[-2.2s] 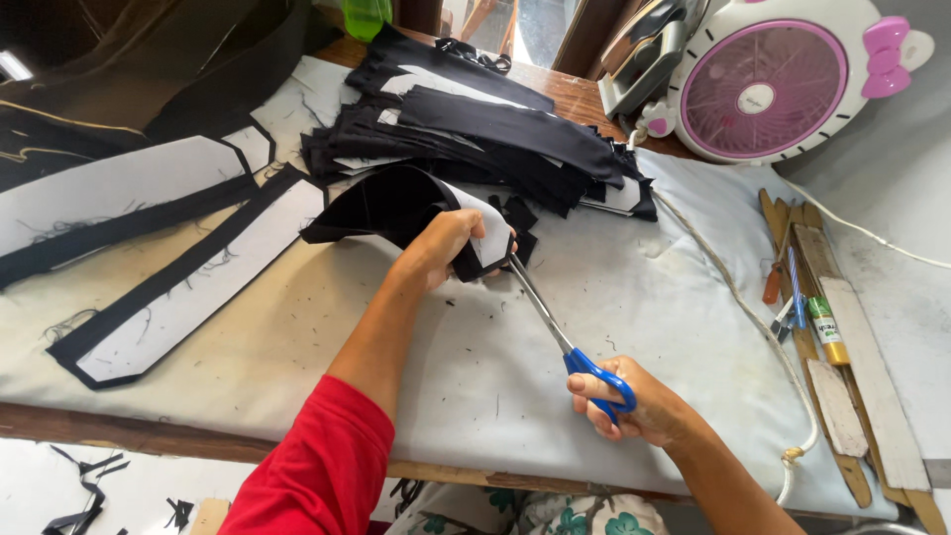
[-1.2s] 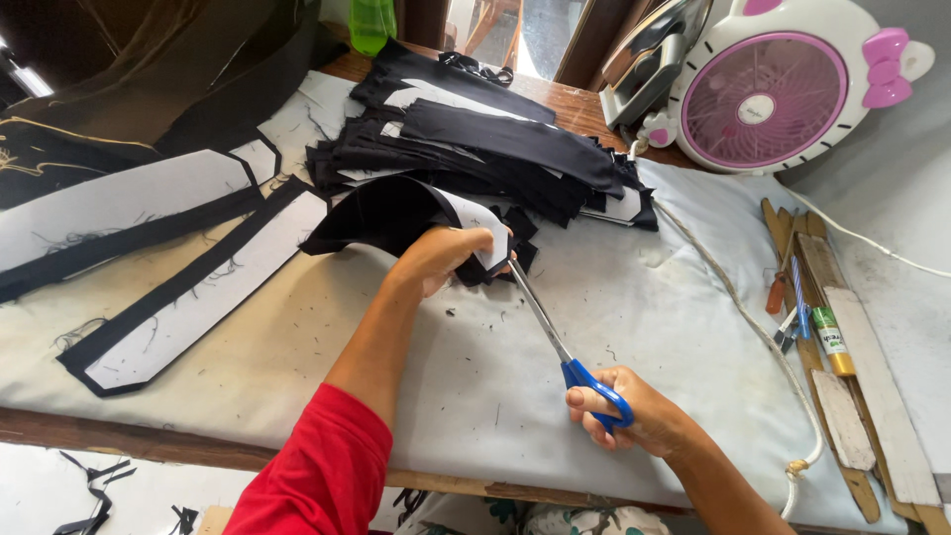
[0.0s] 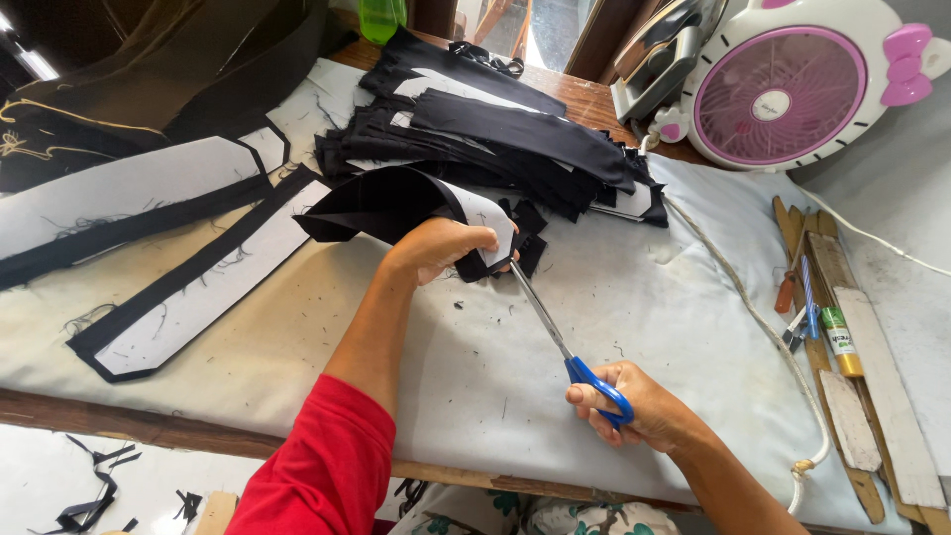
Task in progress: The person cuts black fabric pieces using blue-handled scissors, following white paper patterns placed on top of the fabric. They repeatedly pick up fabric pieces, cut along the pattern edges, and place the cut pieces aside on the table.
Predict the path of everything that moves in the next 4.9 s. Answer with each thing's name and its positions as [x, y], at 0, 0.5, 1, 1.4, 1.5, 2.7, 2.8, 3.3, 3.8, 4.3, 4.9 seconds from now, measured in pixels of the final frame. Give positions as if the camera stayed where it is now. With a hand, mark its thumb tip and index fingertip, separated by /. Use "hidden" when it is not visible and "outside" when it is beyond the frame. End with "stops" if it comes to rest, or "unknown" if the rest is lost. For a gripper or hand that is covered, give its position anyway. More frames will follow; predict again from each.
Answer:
blue-handled scissors: [569, 357] [594, 342] [630, 332] [641, 330] [645, 331] [641, 348] [639, 344] [630, 340] [638, 347] [599, 297] [585, 253]
black fabric piece with white pattern: [412, 196] [392, 196] [129, 191] [123, 251] stops
stack of black fabric pieces with white patterns: [131, 198] [131, 198] [131, 198] [131, 198] [115, 178] [162, 287] [136, 307] [176, 319] [208, 317] [235, 283] [264, 254]
left hand: [495, 258]/[513, 262] [471, 230]/[450, 256] [273, 157]/[283, 175] [158, 142]/[111, 141] [151, 185]/[91, 175] [209, 352]/[186, 313] [184, 349]/[173, 312] [172, 350]/[178, 329] [155, 358]/[173, 338] [165, 352]/[181, 335] [170, 345]/[176, 328]
right hand: [567, 399]/[588, 424] [586, 383]/[594, 412] [616, 378]/[607, 404] [627, 372]/[614, 396] [631, 370]/[616, 395] [613, 373]/[606, 394] [606, 370]/[604, 391] [603, 369]/[600, 382] [609, 377]/[599, 383] [579, 333]/[566, 336] [564, 282]/[550, 288]

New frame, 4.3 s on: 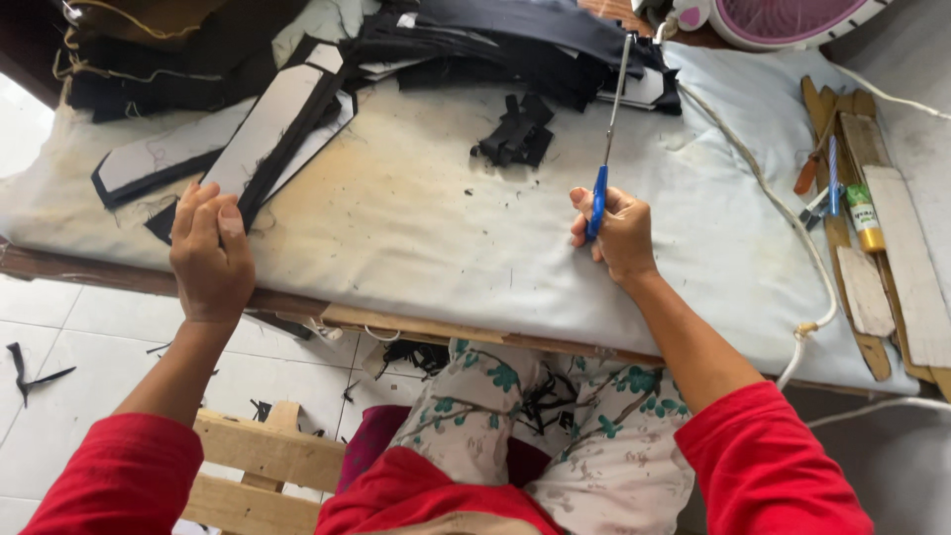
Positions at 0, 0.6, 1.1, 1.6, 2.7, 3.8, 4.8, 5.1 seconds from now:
blue-handled scissors: [603, 168] [590, 127] [585, 130] [575, 133] [574, 150] [562, 173] [585, 149] [582, 150]
stack of black fabric pieces with white patterns: [270, 137] [288, 125] [281, 125] [274, 116] [253, 120] [268, 132] [258, 139] [260, 139]
left hand: [225, 221]/[235, 211] [228, 218]/[231, 208] [235, 218]/[235, 204] [230, 216]/[236, 201] [231, 220]/[234, 201] [269, 227]/[272, 200] [265, 224]/[263, 195] [264, 224]/[264, 197]
right hand: [584, 203]/[575, 212] [569, 155]/[558, 168] [572, 173]/[560, 180] [565, 169]/[560, 188] [590, 190]/[568, 211] [573, 206]/[571, 230] [613, 176]/[582, 207] [612, 177]/[582, 208]

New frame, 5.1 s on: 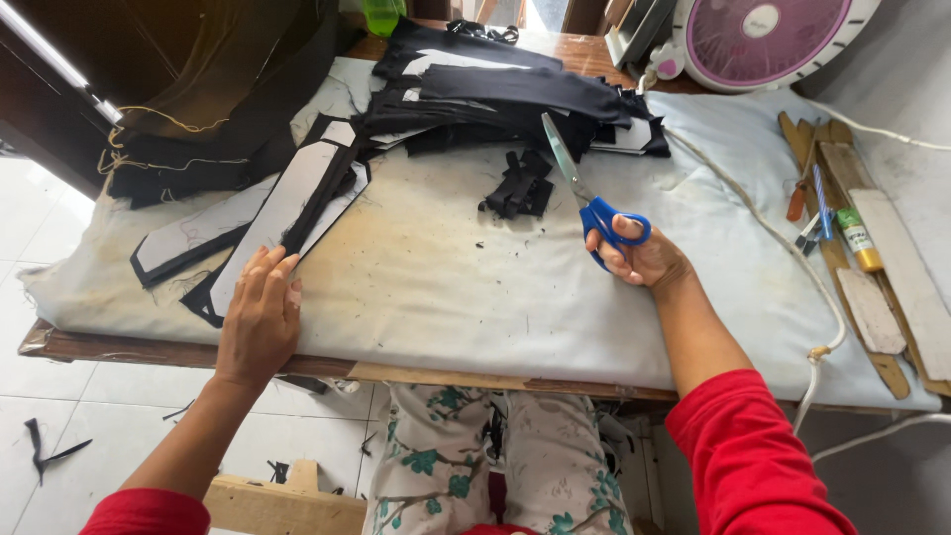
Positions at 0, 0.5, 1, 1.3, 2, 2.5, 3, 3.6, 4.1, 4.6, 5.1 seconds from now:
blue-handled scissors: [585, 199] [584, 202] [571, 186] [606, 160] [601, 151] [633, 160] [607, 150] [555, 196] [531, 220] [540, 208] [543, 211]
black fabric piece with white pattern: [520, 89] [520, 89] [520, 89] [525, 92] [523, 38] [498, 223] [445, 135] [459, 130] [457, 149] [474, 158] [474, 157]
left hand: [298, 292]/[297, 267] [295, 292]/[295, 269] [485, 145]/[497, 140] [540, 131]/[547, 81] outside/[511, 32] [512, 192]/[520, 200] [442, 125]/[453, 131] [484, 122]/[492, 130] [486, 151]/[516, 183] [509, 158]/[531, 180] [512, 162]/[537, 192]
right hand: [617, 222]/[590, 251] [614, 224]/[587, 253] [597, 211]/[575, 238] [639, 188]/[597, 211] [628, 186]/[588, 211] [597, 189]/[603, 192] [598, 183]/[570, 197] [554, 223]/[541, 244] [541, 251]/[517, 278] [554, 237]/[525, 268] [550, 238]/[524, 272]

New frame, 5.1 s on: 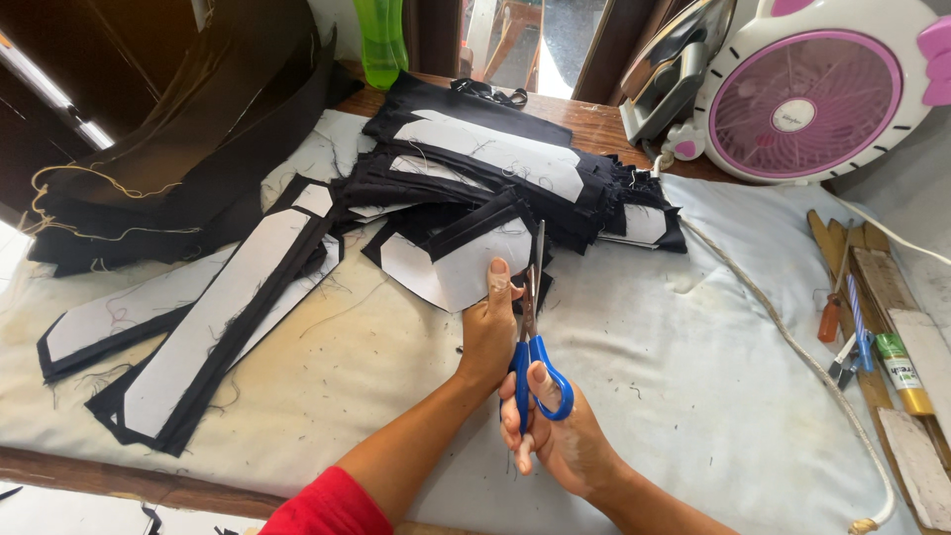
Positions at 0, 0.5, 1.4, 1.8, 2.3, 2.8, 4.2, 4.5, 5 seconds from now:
blue-handled scissors: [532, 331] [526, 335] [526, 333] [527, 333] [522, 339] [531, 333] [539, 329] [538, 331] [559, 324]
left hand: [499, 272]/[528, 303] [496, 269]/[527, 304] [485, 267]/[479, 260] [486, 271]/[480, 265] [475, 268]/[469, 276] [488, 281]/[467, 299] [502, 289]/[481, 304] [500, 290]/[475, 303] [496, 291]/[483, 297]
right hand: [538, 371]/[504, 403] [525, 376]/[505, 410] [536, 373]/[507, 406] [534, 373]/[508, 406] [520, 381]/[509, 415] [531, 373]/[513, 409] [550, 365]/[518, 401] [543, 367]/[517, 406] [551, 361]/[530, 389]

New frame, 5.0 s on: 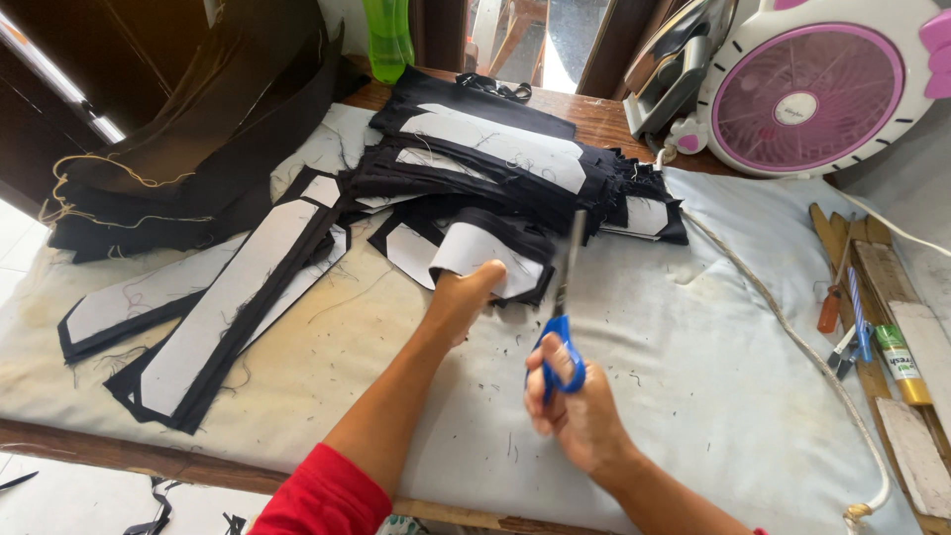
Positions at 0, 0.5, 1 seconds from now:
blue-handled scissors: [560, 312] [622, 274] [650, 278]
black fabric piece with white pattern: [468, 250] [532, 334] [485, 350]
left hand: [499, 280]/[486, 286] [567, 360]/[559, 365] [518, 318]/[545, 320]
right hand: [552, 347]/[531, 375] [572, 329]/[577, 319] [605, 303]/[604, 305]

